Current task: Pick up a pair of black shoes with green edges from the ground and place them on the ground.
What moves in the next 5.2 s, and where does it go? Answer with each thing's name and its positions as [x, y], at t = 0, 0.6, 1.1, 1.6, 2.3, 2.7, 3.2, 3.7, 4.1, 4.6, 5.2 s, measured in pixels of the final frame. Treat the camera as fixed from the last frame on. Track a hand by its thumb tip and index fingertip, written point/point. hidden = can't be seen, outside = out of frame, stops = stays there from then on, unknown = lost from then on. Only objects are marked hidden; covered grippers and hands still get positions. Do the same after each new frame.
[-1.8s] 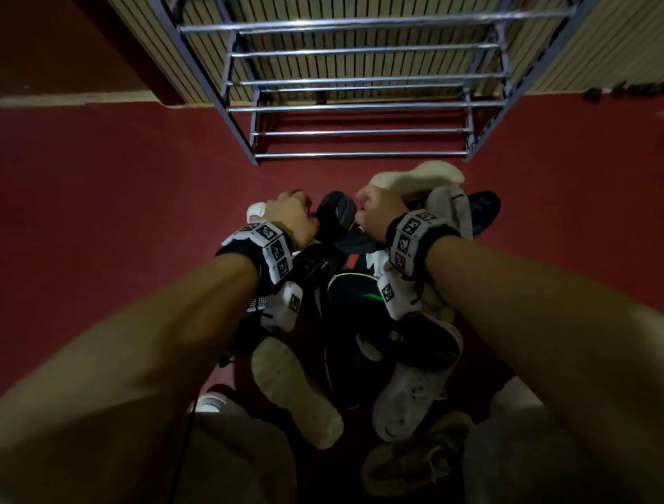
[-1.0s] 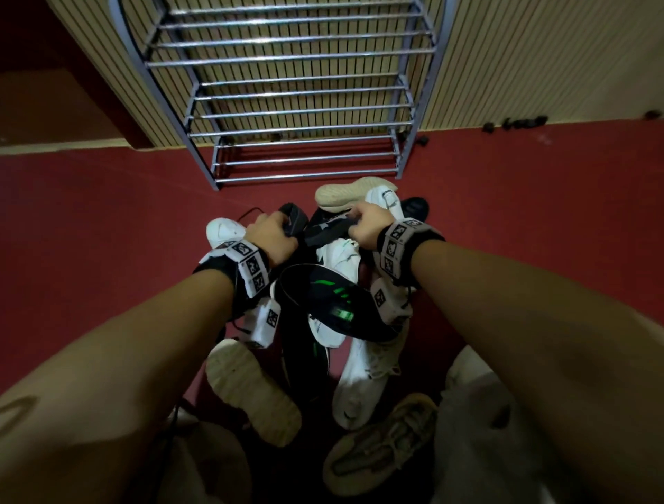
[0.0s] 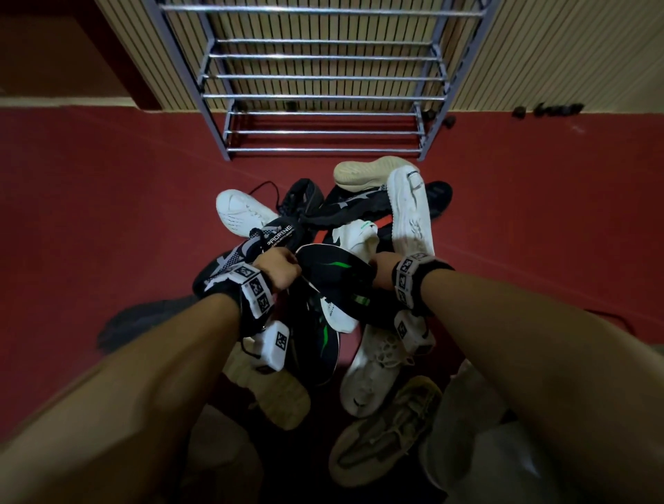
black sneaker with green stripes: [348, 283] [358, 263] [359, 232] [397, 224] [439, 199] [426, 208] [437, 223] [444, 230] [450, 230] [462, 242] [448, 219]
black sneaker with grey-white pattern: [348, 208] [348, 208] [348, 208] [348, 208] [366, 195] [372, 198] [377, 213] [391, 222] [391, 188] [361, 192] [385, 197]
left hand: [294, 267]/[297, 262] [296, 267]/[301, 265] [242, 235]/[245, 242] [296, 226]/[298, 239] [344, 213]/[339, 190] [354, 242]/[355, 226] [376, 264]/[374, 244] [399, 277]/[397, 261] [370, 207]/[367, 200] [395, 224]/[390, 223] [382, 178]/[373, 164]
right hand: [365, 277]/[373, 267] [386, 272]/[388, 259] [374, 249]/[384, 255] [408, 247]/[411, 245] [444, 229]/[445, 223] [440, 239]/[433, 237] [445, 250]/[446, 244] [457, 246]/[458, 248] [459, 247]/[460, 246] [470, 252]/[472, 255] [462, 238]/[457, 230]

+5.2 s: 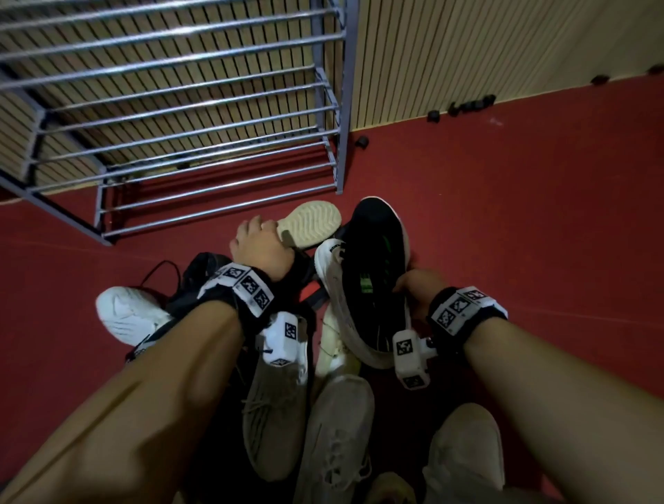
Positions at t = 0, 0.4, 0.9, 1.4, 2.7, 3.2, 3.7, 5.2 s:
black sneaker with green stripes: [373, 272] [357, 270] [210, 303] [127, 351] [132, 344] [158, 347] [195, 314] [284, 325]
black sneaker with grey-white pattern: [285, 275] [282, 270] [254, 288] [217, 311] stops
dark sneaker with grey sole and orange mark: hidden hidden hidden [48, 493] hidden hidden [96, 404] [81, 437]
left hand: [285, 242]/[274, 224] [291, 278]/[284, 265] [85, 372]/[105, 351] [24, 469]/[26, 448] unknown
right hand: [394, 293]/[389, 279] [377, 289]/[370, 273] [240, 319]/[237, 308] [156, 363]/[153, 348] [158, 358]/[160, 338] [187, 351]/[193, 335] [217, 322]/[224, 312] [305, 338]/[313, 326]

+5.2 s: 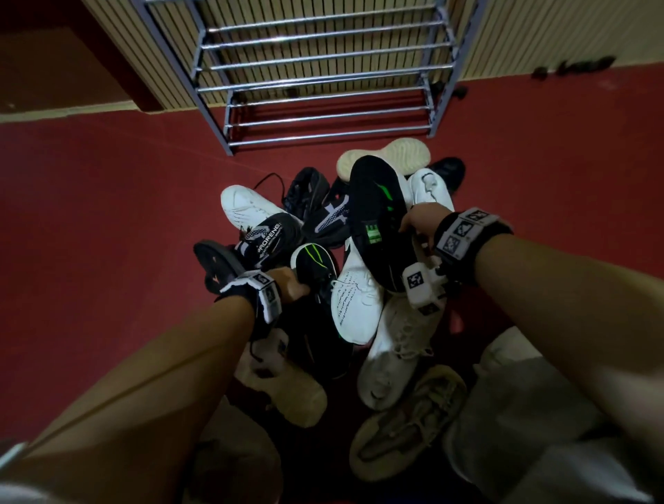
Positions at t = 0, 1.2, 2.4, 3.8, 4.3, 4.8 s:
black sneaker with green stripes: [382, 221] [370, 146] [611, 142] [597, 189] [588, 201] [588, 201]
black sneaker with green stripes: [321, 307] [299, 203] [556, 153] [556, 204] [544, 203] [544, 203]
left hand: [312, 292]/[299, 295] [276, 188]/[256, 173] [538, 171]/[536, 143] [549, 211]/[544, 196] [545, 160]/[523, 134] [447, 107]/[434, 79]
right hand: [401, 232]/[404, 229] [397, 156]/[392, 153] [632, 157]/[613, 150] [600, 202]/[596, 207] [640, 119]/[649, 113] [509, 68]/[521, 67]

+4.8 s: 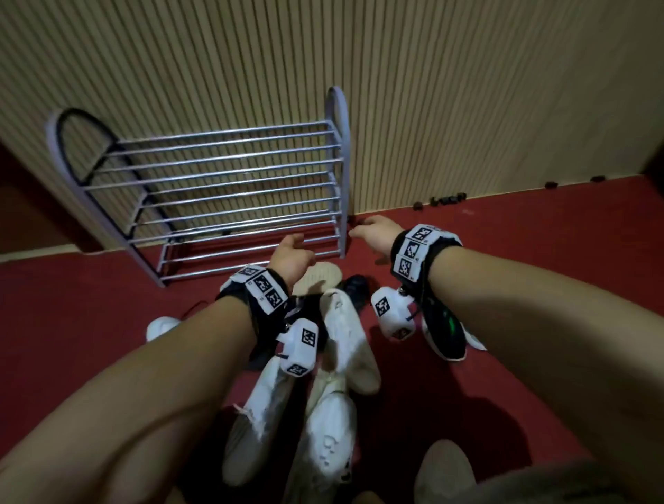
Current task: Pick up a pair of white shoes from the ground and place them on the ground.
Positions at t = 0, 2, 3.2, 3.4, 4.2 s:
white knit sneaker: [350, 341] [342, 335] [308, 303] [296, 326] [299, 346]
left hand: [313, 257]/[306, 236] [254, 364]/[260, 356] [207, 370]/[214, 369] [194, 388]/[193, 386] [212, 430]/[215, 445]
right hand: [349, 231]/[364, 225] [348, 360]/[363, 351] [315, 343]/[319, 332] [305, 365]/[305, 356] [296, 378]/[307, 358]

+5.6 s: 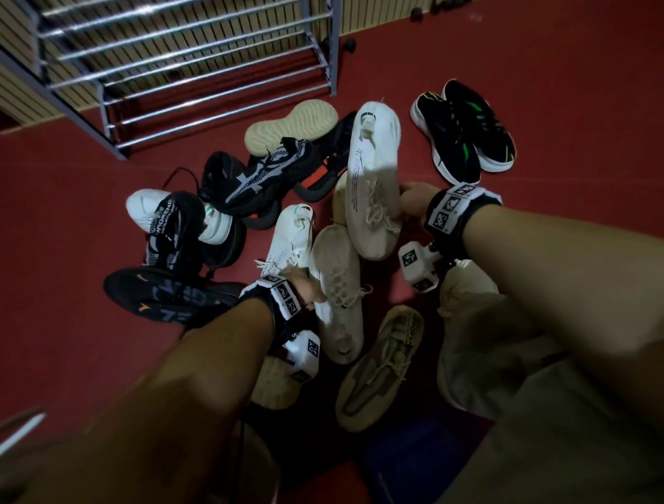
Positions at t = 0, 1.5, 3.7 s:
white knit sneaker: [373, 180] [586, 32] [567, 220]
white knit sneaker: [337, 293] [488, 96] [505, 242]
left hand: [325, 300]/[321, 294] [480, 101]/[484, 102] [521, 214]/[503, 208]
right hand: [389, 218]/[382, 209] [632, 78]/[600, 55] [581, 175]/[579, 174]

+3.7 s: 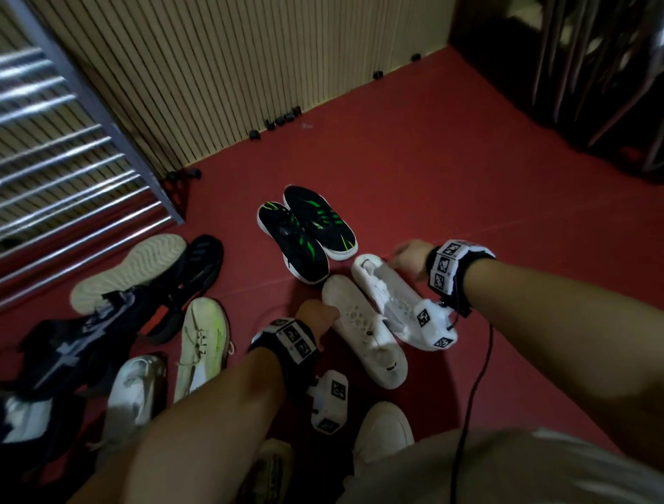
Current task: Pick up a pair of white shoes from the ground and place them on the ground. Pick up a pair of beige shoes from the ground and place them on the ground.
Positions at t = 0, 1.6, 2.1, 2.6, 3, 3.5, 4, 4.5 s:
white knit sneaker: [399, 301] [384, 297] stops
white knit sneaker: [363, 330] [355, 303] stops
beige sneaker: [202, 348] [202, 348] [206, 358] [196, 360] [197, 349] [160, 292] [177, 285] [182, 288]
left hand: [344, 315]/[336, 308] [99, 405]/[104, 397] [91, 414]/[87, 414] [66, 420]/[76, 411] [68, 408]/[79, 399] [70, 320]/[73, 316] [85, 305]/[60, 304] [100, 296]/[89, 296]
right hand: [384, 265]/[390, 259] [206, 360]/[219, 368] [205, 381]/[228, 368] [191, 364]/[210, 373] [195, 375]/[209, 365] [160, 317]/[155, 306] [180, 306]/[176, 293] [189, 309]/[180, 294]

